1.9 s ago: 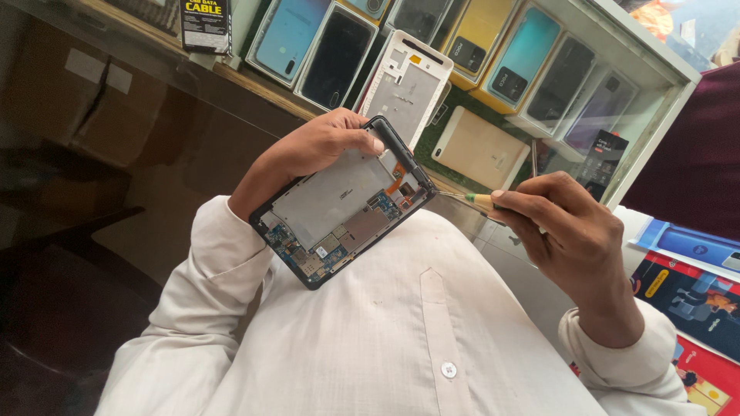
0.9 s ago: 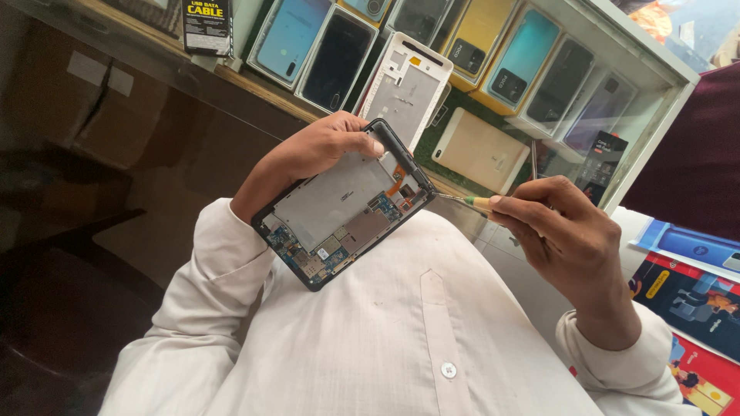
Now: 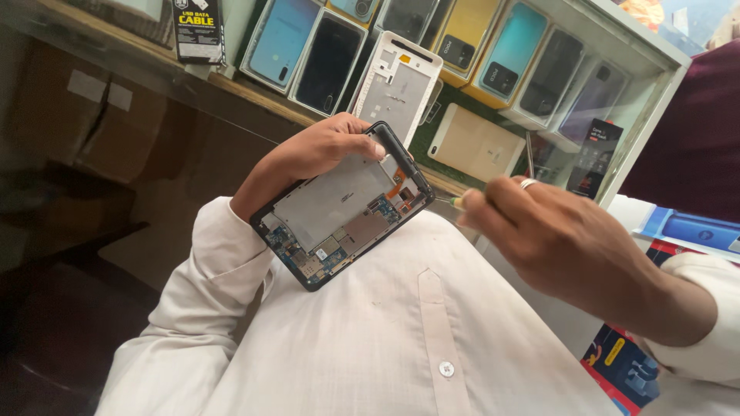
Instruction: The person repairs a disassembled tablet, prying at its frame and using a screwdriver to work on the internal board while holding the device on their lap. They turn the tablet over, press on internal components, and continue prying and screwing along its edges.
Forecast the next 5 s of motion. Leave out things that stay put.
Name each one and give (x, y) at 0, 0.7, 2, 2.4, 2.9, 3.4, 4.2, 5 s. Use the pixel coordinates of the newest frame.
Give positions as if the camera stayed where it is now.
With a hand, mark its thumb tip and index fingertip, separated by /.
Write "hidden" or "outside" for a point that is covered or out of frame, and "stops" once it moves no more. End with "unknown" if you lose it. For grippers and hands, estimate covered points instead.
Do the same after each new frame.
black opened tablet with exposed circuit board: (343, 206) (340, 212) (334, 231) (336, 230) (335, 227) (336, 227) (346, 217) (388, 227)
small green and yellow screwdriver: (460, 203) (449, 206) (445, 234) (447, 235) (443, 230) (444, 226) (480, 182) (508, 144)
left hand: (379, 152)/(382, 162) (377, 158)/(377, 168) (380, 182)/(384, 190) (389, 191)/(391, 193) (387, 192)/(404, 195) (386, 188)/(404, 193) (393, 168)/(397, 175) (442, 152)/(437, 169)
right hand: (492, 234)/(481, 206) (476, 233)/(469, 218) (440, 267)/(460, 252) (437, 259)/(458, 241) (437, 259)/(450, 239) (441, 254)/(444, 233) (489, 200)/(484, 181) (506, 153)/(484, 143)

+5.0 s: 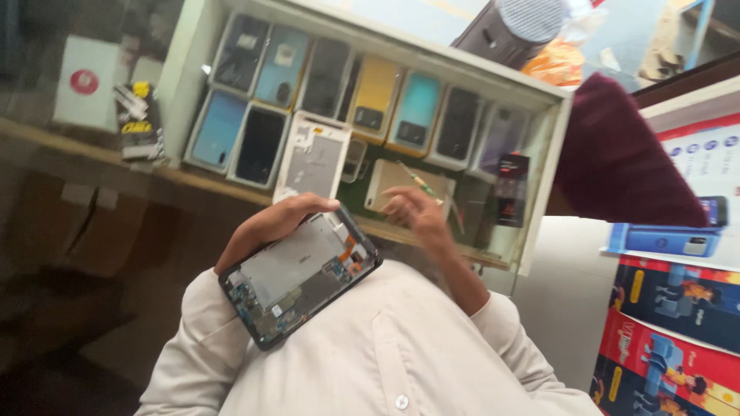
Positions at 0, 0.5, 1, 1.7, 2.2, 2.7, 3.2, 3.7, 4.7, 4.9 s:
black opened tablet with exposed circuit board: (301, 275) (320, 256) (284, 134) (321, 113) (329, 129) (314, 129) (333, 138) (332, 138) (336, 151) (336, 156)
left hand: (337, 199)/(343, 214) (369, 151)/(371, 210) (192, 77)/(278, 86) (312, 138)/(318, 122) (317, 163)/(319, 145) (303, 163)/(309, 142) (315, 166)/(326, 149) (309, 170)/(323, 148) (309, 189)/(331, 158) (306, 187)/(331, 161)
right hand: (390, 190)/(378, 185) (366, 210)/(356, 220) (346, 153)/(339, 140) (384, 144)/(389, 128) (423, 395)/(410, 369) (281, 242)/(287, 231) (496, 252)/(497, 228) (461, 243)/(460, 224) (336, 183)/(326, 172) (327, 193)/(321, 182)

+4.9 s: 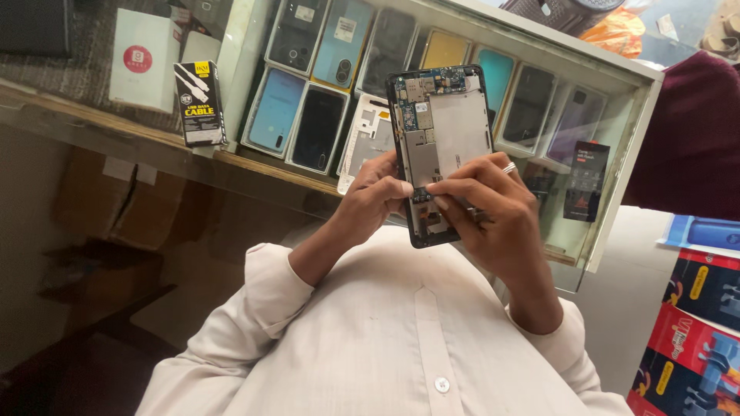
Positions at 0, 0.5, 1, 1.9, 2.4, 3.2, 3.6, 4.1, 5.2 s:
black opened tablet with exposed circuit board: (444, 156) (440, 153) (419, 119) (413, 118) (411, 117) (417, 117) (419, 120) (423, 126) (433, 133)
left hand: (405, 187)/(427, 157) (404, 187)/(427, 161) (398, 176)/(409, 144) (400, 179)/(410, 145) (398, 179)/(408, 144) (401, 177)/(411, 142) (402, 179)/(413, 144) (400, 182)/(414, 148) (421, 199)/(400, 121)
right hand: (438, 198)/(436, 187) (433, 201)/(432, 195) (416, 210)/(433, 194) (420, 204)/(426, 194) (419, 203)/(426, 195) (422, 202)/(429, 197) (424, 203)/(433, 201) (429, 202)/(476, 149) (434, 191)/(492, 136)

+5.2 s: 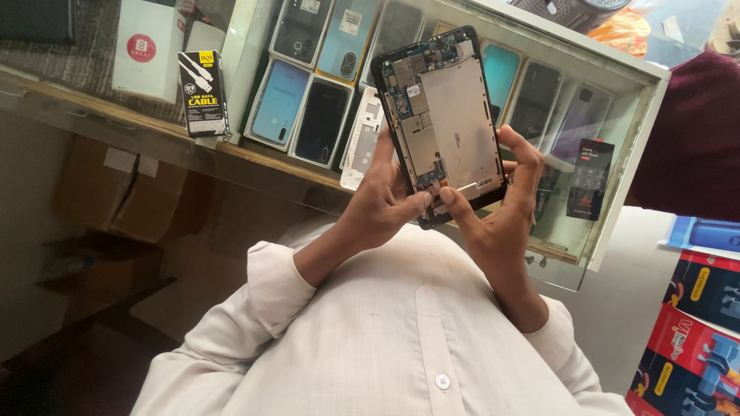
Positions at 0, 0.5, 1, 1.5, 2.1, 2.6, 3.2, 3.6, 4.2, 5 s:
black opened tablet with exposed circuit board: (441, 127) (444, 124) (448, 126) (447, 133) (455, 142) (453, 145) (456, 147) (452, 147) (453, 148) (447, 144)
left hand: (426, 195)/(406, 115) (425, 191)/(393, 108) (420, 194)/(399, 111) (419, 200)/(405, 116) (417, 208)/(407, 128) (418, 207)/(407, 129) (417, 212)/(410, 133) (418, 209)/(404, 131) (418, 209)/(406, 131) (417, 212)/(400, 135)
right hand: (440, 187)/(501, 132) (435, 205)/(431, 191) (426, 200)/(426, 187) (431, 203)/(431, 194) (437, 187)/(493, 131) (438, 185)/(493, 126) (441, 187)/(495, 133) (442, 183)/(503, 120) (439, 186)/(493, 126) (442, 190)/(452, 191)

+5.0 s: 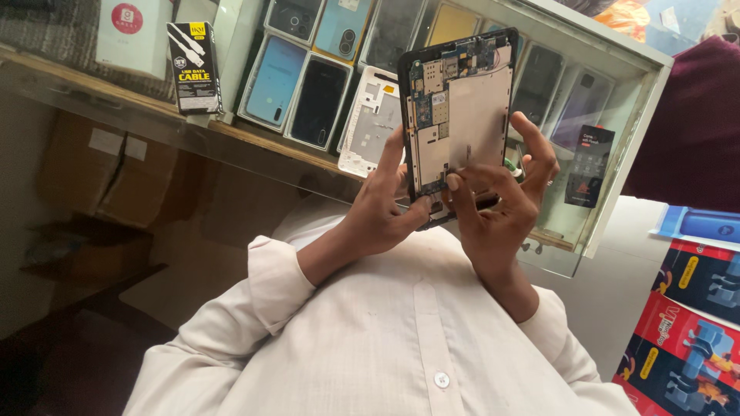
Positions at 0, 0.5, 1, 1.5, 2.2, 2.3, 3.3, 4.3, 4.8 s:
black opened tablet with exposed circuit board: (459, 127) (465, 118) (467, 116) (463, 117) (473, 157) (474, 165) (428, 256) stops
left hand: (424, 200)/(409, 117) (433, 195)/(414, 110) (435, 193)/(414, 109) (436, 192)/(415, 110) (418, 200)/(433, 122) (415, 200)/(438, 130) (395, 218)/(436, 220) (396, 224)/(432, 228) (398, 223)/(434, 227)
right hand: (452, 178)/(463, 179) (461, 174)/(466, 173) (463, 179)/(464, 173) (466, 176)/(464, 168) (481, 185)/(543, 108) (473, 186)/(576, 98) (429, 235)/(425, 228) (420, 243)/(413, 236) (427, 241)/(416, 231)

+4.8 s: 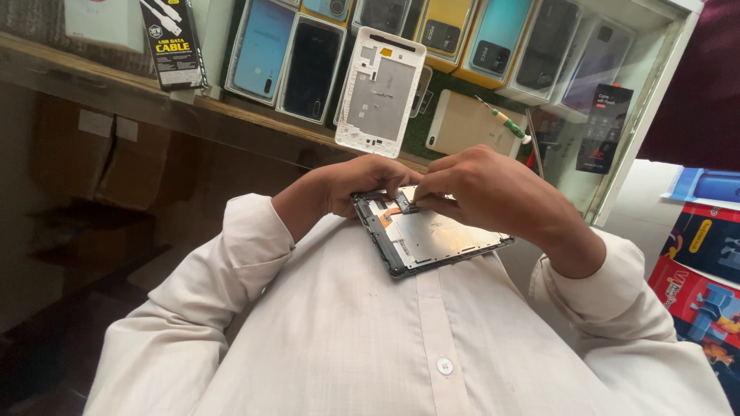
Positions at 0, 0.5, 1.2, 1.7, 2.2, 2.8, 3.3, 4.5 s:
black opened tablet with exposed circuit board: (429, 228) (422, 226) (425, 227) (429, 208) (496, 122) (493, 134) stops
left hand: (394, 192)/(432, 196) (392, 190)/(432, 192) (395, 192)/(431, 196) (391, 175)/(439, 152) (427, 182)/(443, 82) (442, 188)/(434, 101) (451, 180)/(441, 99) (451, 183)/(439, 110)
right hand: (423, 209)/(412, 199) (421, 213)/(422, 204) (420, 212)/(425, 205) (427, 207)/(432, 171) (486, 179)/(600, 120) (467, 177)/(564, 104) (468, 178)/(568, 108) (465, 182)/(567, 112)

